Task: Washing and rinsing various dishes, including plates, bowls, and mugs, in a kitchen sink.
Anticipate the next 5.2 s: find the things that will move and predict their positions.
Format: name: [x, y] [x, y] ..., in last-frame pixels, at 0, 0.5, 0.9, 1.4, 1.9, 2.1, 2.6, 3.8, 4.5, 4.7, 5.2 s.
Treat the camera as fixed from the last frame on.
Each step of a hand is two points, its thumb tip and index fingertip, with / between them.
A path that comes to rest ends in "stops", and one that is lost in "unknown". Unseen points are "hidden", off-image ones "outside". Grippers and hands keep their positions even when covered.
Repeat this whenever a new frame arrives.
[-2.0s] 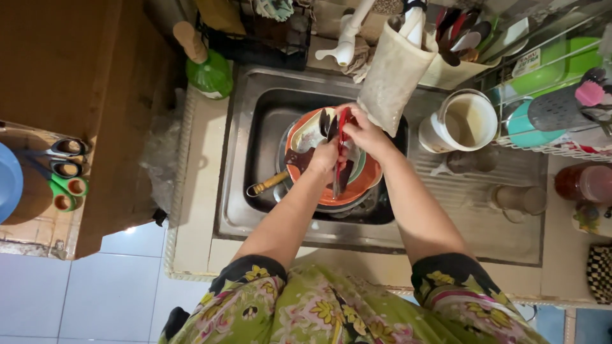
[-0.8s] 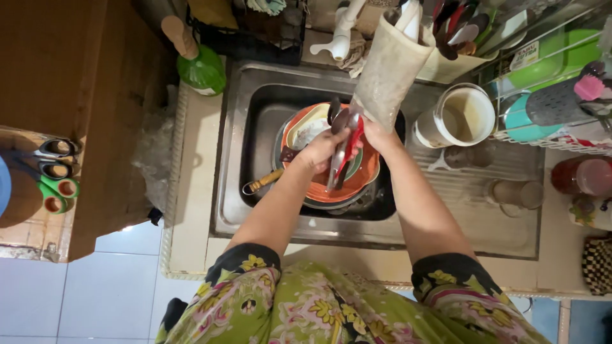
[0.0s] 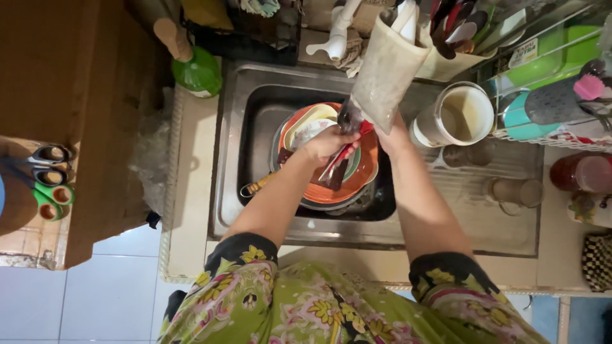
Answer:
bunch of red and metal spoons: [350, 136] [341, 114] [337, 98] [347, 123] [360, 153] [361, 159] [471, 124] stops
small brown board with handle: [320, 168] [320, 168] [320, 168] [320, 168] [320, 168] [320, 168] [320, 168] [358, 107] [395, 130] [381, 120] [353, 112]
left hand: [359, 136]/[360, 140] [345, 112]/[346, 117] [340, 95]/[345, 104] [347, 98]/[346, 95] [358, 117]/[360, 112] [353, 118]/[355, 116] [360, 100]/[366, 101] [322, 102]/[318, 96] [361, 104]/[362, 100] [338, 83]/[337, 82] [310, 108]/[302, 104]
right hand: [365, 109]/[363, 100] [341, 128]/[335, 119] [329, 107]/[326, 103] [340, 125]/[340, 128] [356, 147]/[350, 150] [354, 151]/[349, 154] [468, 141]/[473, 139] [344, 105]/[349, 98] [371, 123]/[370, 112] [346, 128]/[347, 113] [346, 108]/[348, 97]

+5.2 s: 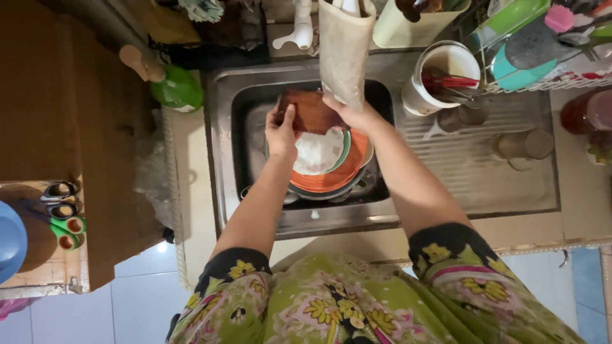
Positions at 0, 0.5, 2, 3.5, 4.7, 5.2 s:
small brown board with handle: [311, 112] [326, 114] [295, 108] [571, 105] [563, 96] [570, 100]
smoky glass mug: [462, 117] [462, 117] [462, 117] [462, 117] [527, 106] [451, 132]
left hand: [291, 107]/[284, 105] [311, 94]/[311, 84] [268, 108]/[271, 110] [352, 98]/[351, 99] [465, 148]/[463, 140] [410, 154]/[395, 148]
right hand: [325, 100]/[325, 88] [331, 148]/[332, 125] [329, 93]/[328, 87] [587, 88]/outside [607, 90]/outside outside

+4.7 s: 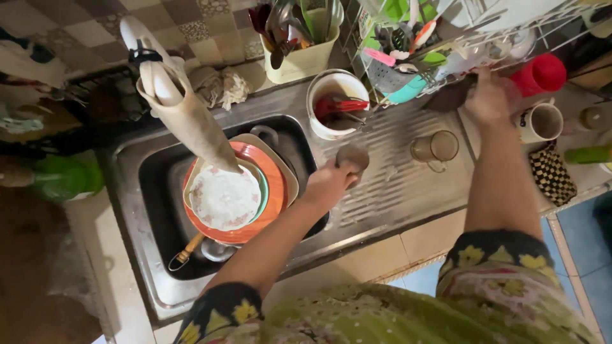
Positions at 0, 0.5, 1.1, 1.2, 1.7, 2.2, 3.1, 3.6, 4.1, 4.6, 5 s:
smoky glass mug: [352, 161] [295, 194] [219, 175] [215, 171] [156, 171] [144, 185] [166, 188] [158, 186] stops
smoky glass mug: [434, 147] [434, 147] [433, 154] [431, 158] [254, 178] [221, 173] [211, 199] [205, 192] stops
left hand: [356, 179]/[353, 171] [291, 208]/[279, 203] [204, 179]/[193, 174] [203, 181]/[189, 172] [144, 194]/[123, 196] [150, 197]/[135, 204] [164, 189]/[158, 184] [175, 152]/[177, 146] [246, 156]/[247, 147] [318, 114]/[316, 108] [263, 113]/[268, 104]
right hand: [473, 91]/[478, 71] [497, 74]/[513, 63] [412, 169]/[435, 147] [407, 173]/[431, 157] [222, 203]/[228, 169] [181, 177]/[187, 160] [176, 202]/[176, 188] [228, 193]/[222, 183] [416, 167]/[442, 160] [329, 164]/[339, 135] [292, 178]/[292, 157]

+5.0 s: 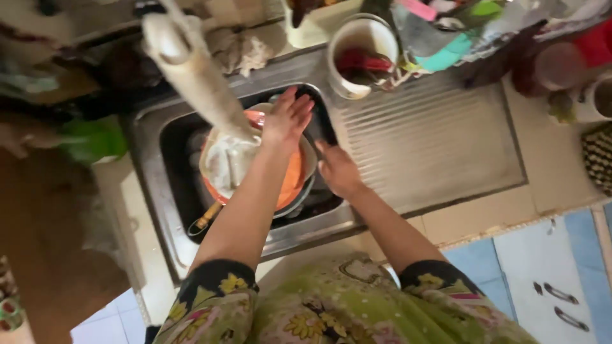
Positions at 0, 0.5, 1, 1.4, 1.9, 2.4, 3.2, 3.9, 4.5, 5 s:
beige wiping rag: [225, 48] hidden hidden hidden hidden [263, 134] [284, 130] [306, 154] [493, 181] [303, 218]
left hand: [289, 98]/[294, 90] [193, 140]/[191, 130] [208, 105]/[203, 91] [206, 109]/[206, 101] [233, 143]/[237, 134] [231, 136]/[239, 125] [227, 149]/[229, 146] [221, 127]/[220, 118] [219, 119]/[220, 113] [217, 117]/[219, 109]
right hand: [318, 168]/[319, 145] [207, 118]/[205, 116] [222, 98]/[209, 95] [222, 106]/[221, 98] [181, 71]/[186, 63] [250, 134]/[256, 128] [272, 125]/[273, 122] [306, 148]/[309, 130] [498, 178]/[521, 169] [320, 223]/[303, 217]

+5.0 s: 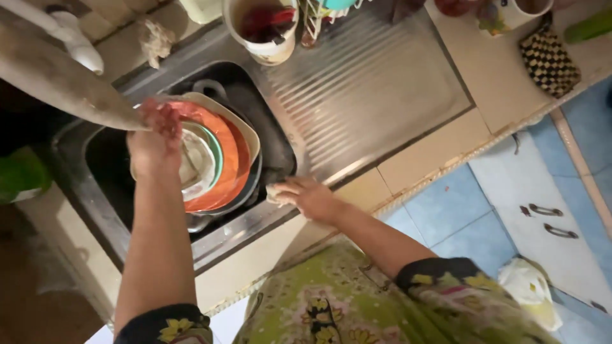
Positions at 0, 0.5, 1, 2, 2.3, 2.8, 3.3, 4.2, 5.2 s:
smoky glass mug: [189, 164] [189, 164] [189, 164] [189, 164] [189, 164] [189, 164] [189, 164] [174, 138] [156, 138]
beige wiping rag: [280, 193] [417, 125] [443, 47] [277, 132] [273, 180] [173, 293] [121, 298] stops
left hand: [151, 111]/[150, 101] [146, 112]/[147, 104] [162, 102]/[163, 92] [139, 123]/[143, 116] [146, 128]/[154, 127] [194, 126]/[199, 120] [172, 144]/[154, 135] [136, 150]/[145, 131] [133, 148]/[141, 138]
right hand: [299, 192]/[280, 191] [420, 134]/[415, 121] [435, 54]/[451, 35] [297, 147]/[282, 130] [312, 174]/[292, 166] [235, 284]/[206, 277] [203, 231]/[194, 223] [158, 109]/[162, 104] [121, 124]/[114, 115]

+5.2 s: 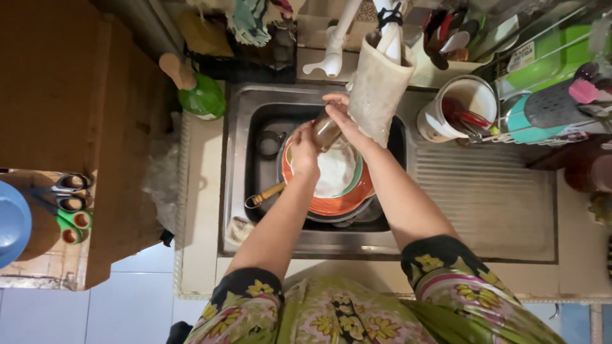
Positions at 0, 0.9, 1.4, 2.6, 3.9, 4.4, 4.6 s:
smoky glass mug: [326, 130] [334, 148] [333, 126] [347, 116] [349, 120] [337, 123] [336, 123]
left hand: [306, 125]/[312, 121] [326, 141]/[325, 119] [346, 139]/[328, 108] [354, 104]/[339, 102] [339, 103]/[334, 107] [341, 122]/[350, 120] [333, 113]/[340, 119]
right hand: [326, 109]/[325, 99] [355, 122]/[344, 123] [336, 107]/[336, 106] [367, 113]/[360, 116] [348, 116]/[365, 106] [362, 109]/[353, 107] [362, 116]/[352, 103]

